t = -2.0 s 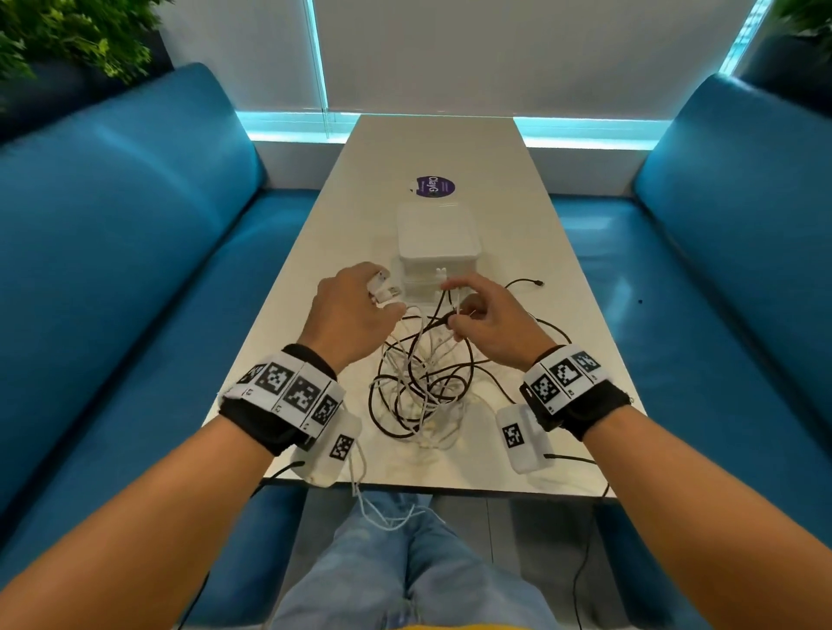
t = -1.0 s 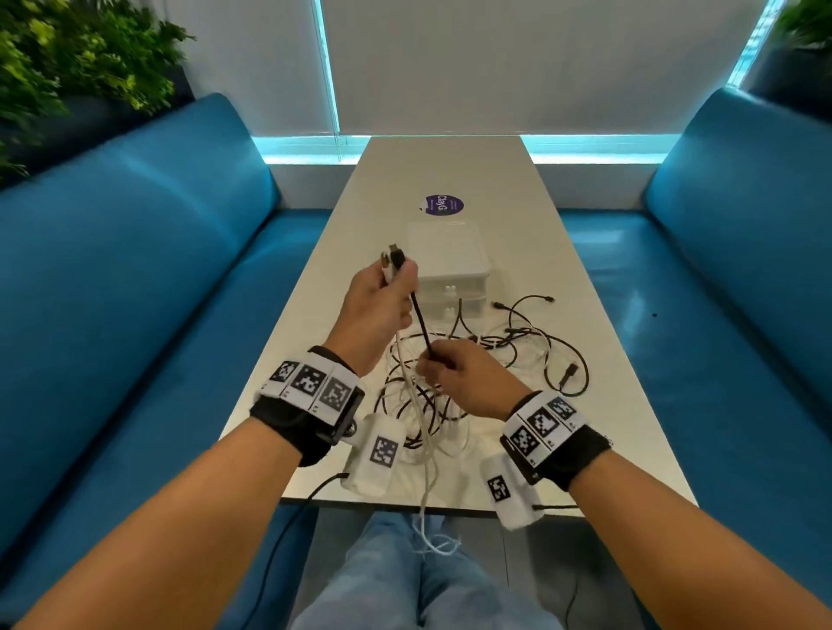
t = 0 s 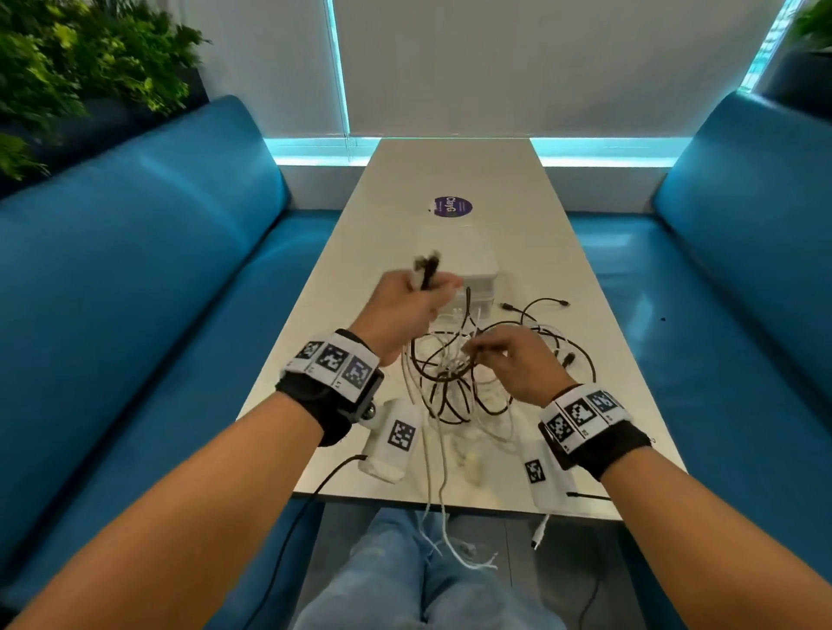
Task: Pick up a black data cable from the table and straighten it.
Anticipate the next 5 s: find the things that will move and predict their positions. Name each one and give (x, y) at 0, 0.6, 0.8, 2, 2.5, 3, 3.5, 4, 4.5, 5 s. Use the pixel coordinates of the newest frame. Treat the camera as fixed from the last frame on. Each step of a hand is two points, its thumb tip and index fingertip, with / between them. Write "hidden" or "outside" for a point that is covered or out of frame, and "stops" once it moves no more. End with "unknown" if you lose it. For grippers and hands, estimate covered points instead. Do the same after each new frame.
black data cable: (435, 370) (474, 360) (434, 366) (406, 373) (466, 332) (464, 332) (465, 322) (406, 397) (403, 400) (384, 391)
bunch of white cables: (422, 403) (444, 425) (439, 431) (414, 443) (411, 467) (430, 442) (439, 464) (423, 443) (423, 444) (385, 429)
tangle of black and white cables: (474, 361) (483, 367) (480, 360) (471, 366) (466, 357) (483, 364) (480, 358) (467, 360) (464, 361) (457, 340)
left hand: (452, 288)/(462, 282) (482, 330)/(481, 350) (457, 324)/(467, 336) (442, 336)/(449, 333) (437, 368)/(434, 371) (467, 346)/(482, 333) (473, 344)/(472, 343) (431, 319)/(448, 320) (426, 319)/(440, 339) (393, 308)/(404, 328)
right hand: (476, 353)/(463, 351) (482, 311)/(481, 297) (475, 341)/(463, 341) (446, 360)/(443, 365) (505, 282)/(497, 284) (492, 272)/(479, 274) (497, 253)/(484, 255) (462, 341)/(461, 359) (435, 328)/(423, 323) (485, 331)/(493, 349)

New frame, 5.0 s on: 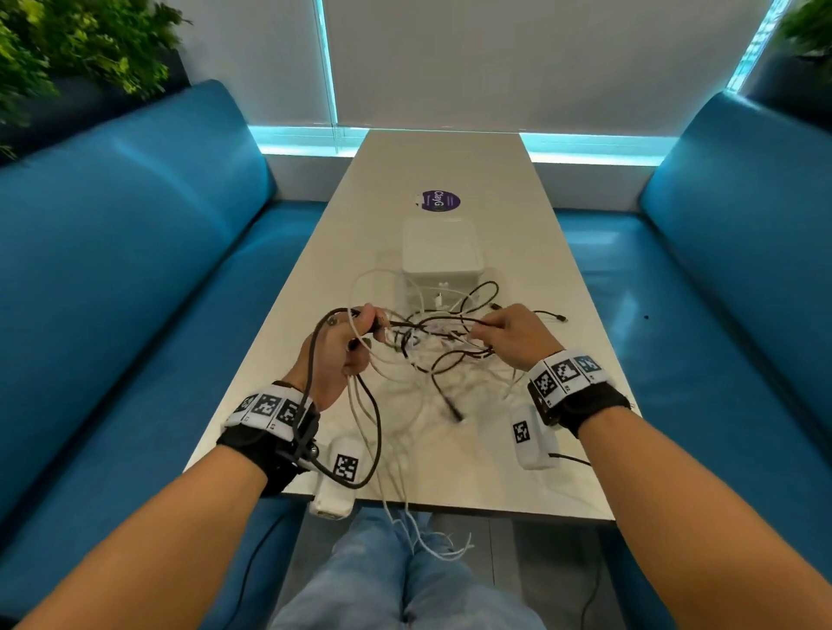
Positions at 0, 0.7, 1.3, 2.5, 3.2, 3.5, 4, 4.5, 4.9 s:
black data cable: (364, 390) (345, 378) (367, 380) (464, 388) (471, 382) (454, 379) (461, 366) (486, 386) (494, 347)
bunch of white cables: (364, 429) (347, 421) (362, 420) (371, 425) (385, 452) (384, 457) (360, 450) (376, 459) (391, 472)
tangle of black and white cables: (439, 338) (449, 335) (456, 335) (453, 340) (452, 344) (453, 346) (447, 346) (450, 359) (468, 350)
left hand: (373, 305)/(385, 326) (363, 296)/(382, 313) (410, 320)/(413, 302) (419, 315)/(405, 305) (443, 335)/(435, 334) (426, 336)/(409, 352) (408, 366)/(406, 336) (421, 294)/(420, 305) (451, 366)/(429, 377)
right hand: (469, 329)/(476, 347) (506, 344)/(511, 320) (409, 345)/(406, 338) (475, 279)/(468, 276) (453, 301)/(463, 257) (484, 275)/(508, 223) (504, 276)/(515, 258) (484, 293)/(493, 274) (532, 247)/(550, 229)

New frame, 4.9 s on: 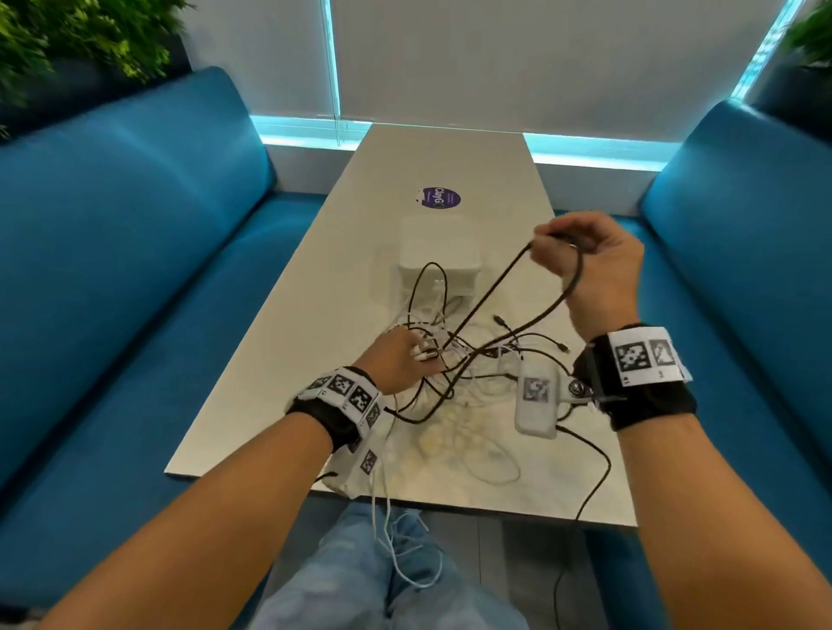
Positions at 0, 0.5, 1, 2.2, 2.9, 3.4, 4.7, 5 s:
black data cable: (487, 346) (489, 389) (446, 423) (452, 349) (448, 343) (466, 382) (467, 443) (460, 447)
bunch of white cables: (380, 468) (368, 471) (391, 429) (401, 446) (419, 446) (415, 432) (408, 450) (404, 448)
tangle of black and white cables: (462, 348) (456, 348) (437, 344) (465, 349) (477, 351) (460, 352) (466, 340) (463, 342)
left hand: (444, 364)/(421, 374) (419, 323)/(404, 338) (413, 301)/(419, 313) (459, 304)/(459, 297) (485, 320)/(476, 307) (474, 322)/(463, 317) (477, 335)/(478, 336) (474, 342)/(481, 348)
right hand: (529, 246)/(548, 229) (546, 338)/(515, 297) (417, 341)/(429, 357) (466, 304)/(462, 300) (483, 285)/(482, 278) (468, 314)/(471, 286) (504, 234)/(496, 247) (510, 216)/(500, 222)

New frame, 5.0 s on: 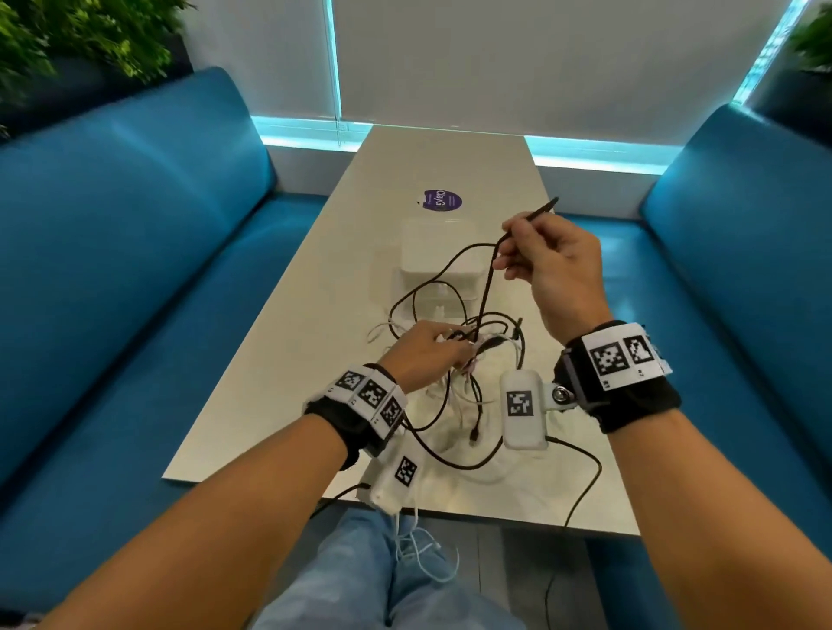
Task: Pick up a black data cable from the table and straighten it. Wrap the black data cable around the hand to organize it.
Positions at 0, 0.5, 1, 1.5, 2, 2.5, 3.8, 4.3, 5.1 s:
black data cable: (462, 455) (490, 445) (419, 424) (414, 425) (410, 401) (491, 356) (507, 368) (516, 416) (620, 549)
bunch of white cables: (406, 455) (408, 422) (379, 418) (379, 406) (349, 435) (458, 350) (540, 417) (547, 462) (590, 566)
tangle of black and white cables: (465, 348) (452, 348) (449, 355) (462, 373) (489, 364) (500, 376) (521, 402) stops
left hand: (477, 347)/(483, 353) (459, 313)/(458, 317) (384, 271)/(388, 287) (468, 298)/(465, 300) (410, 270)/(405, 298) (491, 144)/(514, 219) (653, 309)/(675, 342) (656, 376)/(673, 410) (709, 552)/(669, 550)
right hand: (514, 222)/(504, 228) (464, 333)/(460, 309) (497, 401)/(496, 394) (480, 275)/(466, 274) (617, 280)/(602, 273) (530, 415)/(491, 382) (542, 385)/(552, 334) (588, 432)/(606, 441) (710, 554)/(692, 540)

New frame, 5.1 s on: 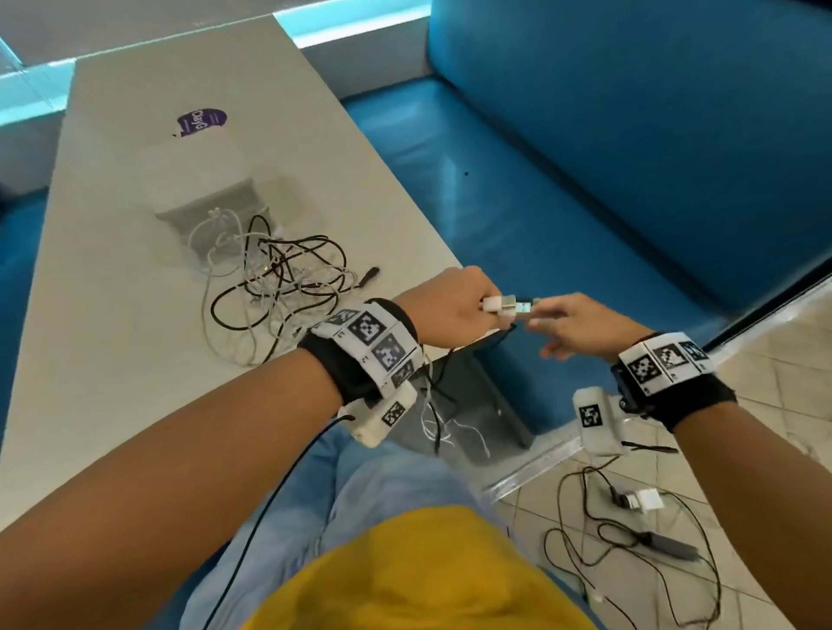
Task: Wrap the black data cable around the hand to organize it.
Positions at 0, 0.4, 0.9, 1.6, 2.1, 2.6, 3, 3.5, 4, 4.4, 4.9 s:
black data cable: (449, 357) (448, 335) (453, 339) (415, 353) (342, 304) (268, 364) (246, 375) (258, 393) (241, 358) (228, 353) (172, 349)
bunch of white cables: (432, 383) (452, 361) (448, 353) (414, 360) (342, 307) (264, 370) (245, 383) (256, 401) (236, 367) (222, 361) (172, 359)
tangle of black and white cables: (276, 279) (276, 279) (276, 279) (276, 279) (276, 279) (276, 279) (254, 284) (194, 282) (154, 289) (149, 267) (150, 275)
black data cable: hidden hidden hidden hidden hidden hidden hidden (274, 256) (231, 259) (196, 254) (149, 282)
left hand: (508, 319)/(480, 335) (517, 228)/(499, 280) (516, 221)/(478, 265) (454, 271)/(447, 279) (231, 172)/(252, 219) (237, 247)/(263, 249) (214, 250)/(250, 260) (244, 282)/(257, 297) (218, 245)/(222, 237) (157, 254)/(168, 255) (56, 232)/(80, 240)
right hand: (528, 323)/(515, 321) (509, 338)/(495, 323) (510, 286)/(500, 296) (422, 180)/(390, 220) (389, 296)/(394, 334) (354, 298)/(354, 304) (311, 334)/(318, 321) (285, 261)/(281, 265) (227, 257)/(222, 262) (253, 327)/(239, 301) (258, 308)/(242, 284)

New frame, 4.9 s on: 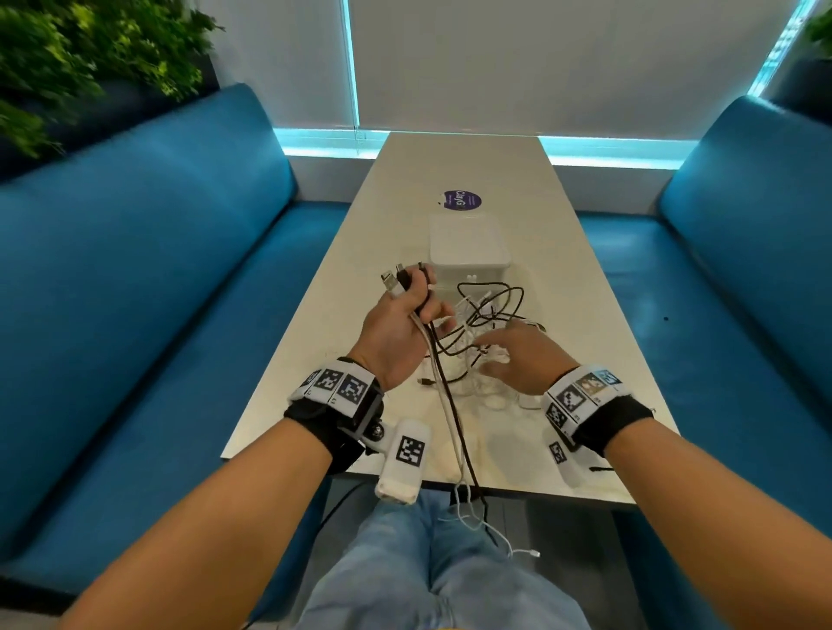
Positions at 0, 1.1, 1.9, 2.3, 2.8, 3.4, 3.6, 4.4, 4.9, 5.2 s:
black data cable: (443, 379) (444, 400) (438, 377) (447, 395) (435, 392) (441, 357) (446, 385) (425, 389) (440, 381) (463, 407)
bunch of white cables: (439, 387) (439, 404) (432, 383) (442, 397) (429, 391) (436, 363) (442, 397) (419, 392) (434, 384) (455, 406)
tangle of black and white cables: (478, 327) (447, 321) (494, 338) (515, 347) (477, 354) (506, 359) stops
black data cable: (455, 325) (476, 327) (439, 308) (487, 296) (537, 327) (509, 361) (557, 352) (449, 362) (482, 366) (557, 482)
left hand: (420, 269)/(436, 281) (483, 304)/(481, 314) (465, 268)/(478, 262) (505, 312)/(507, 306) (459, 289)/(472, 302) (473, 276)/(482, 249) (503, 317)/(503, 317) (439, 278)/(450, 297) (476, 280)/(488, 296) (515, 309)/(532, 309)
right hand: (478, 368)/(471, 342) (470, 334)/(465, 298) (479, 303)/(477, 311) (511, 268)/(498, 277) (468, 340)/(470, 347) (489, 296)/(490, 305) (499, 268)/(497, 279) (515, 373)/(520, 373) (505, 293)/(498, 311) (590, 372)/(580, 380)

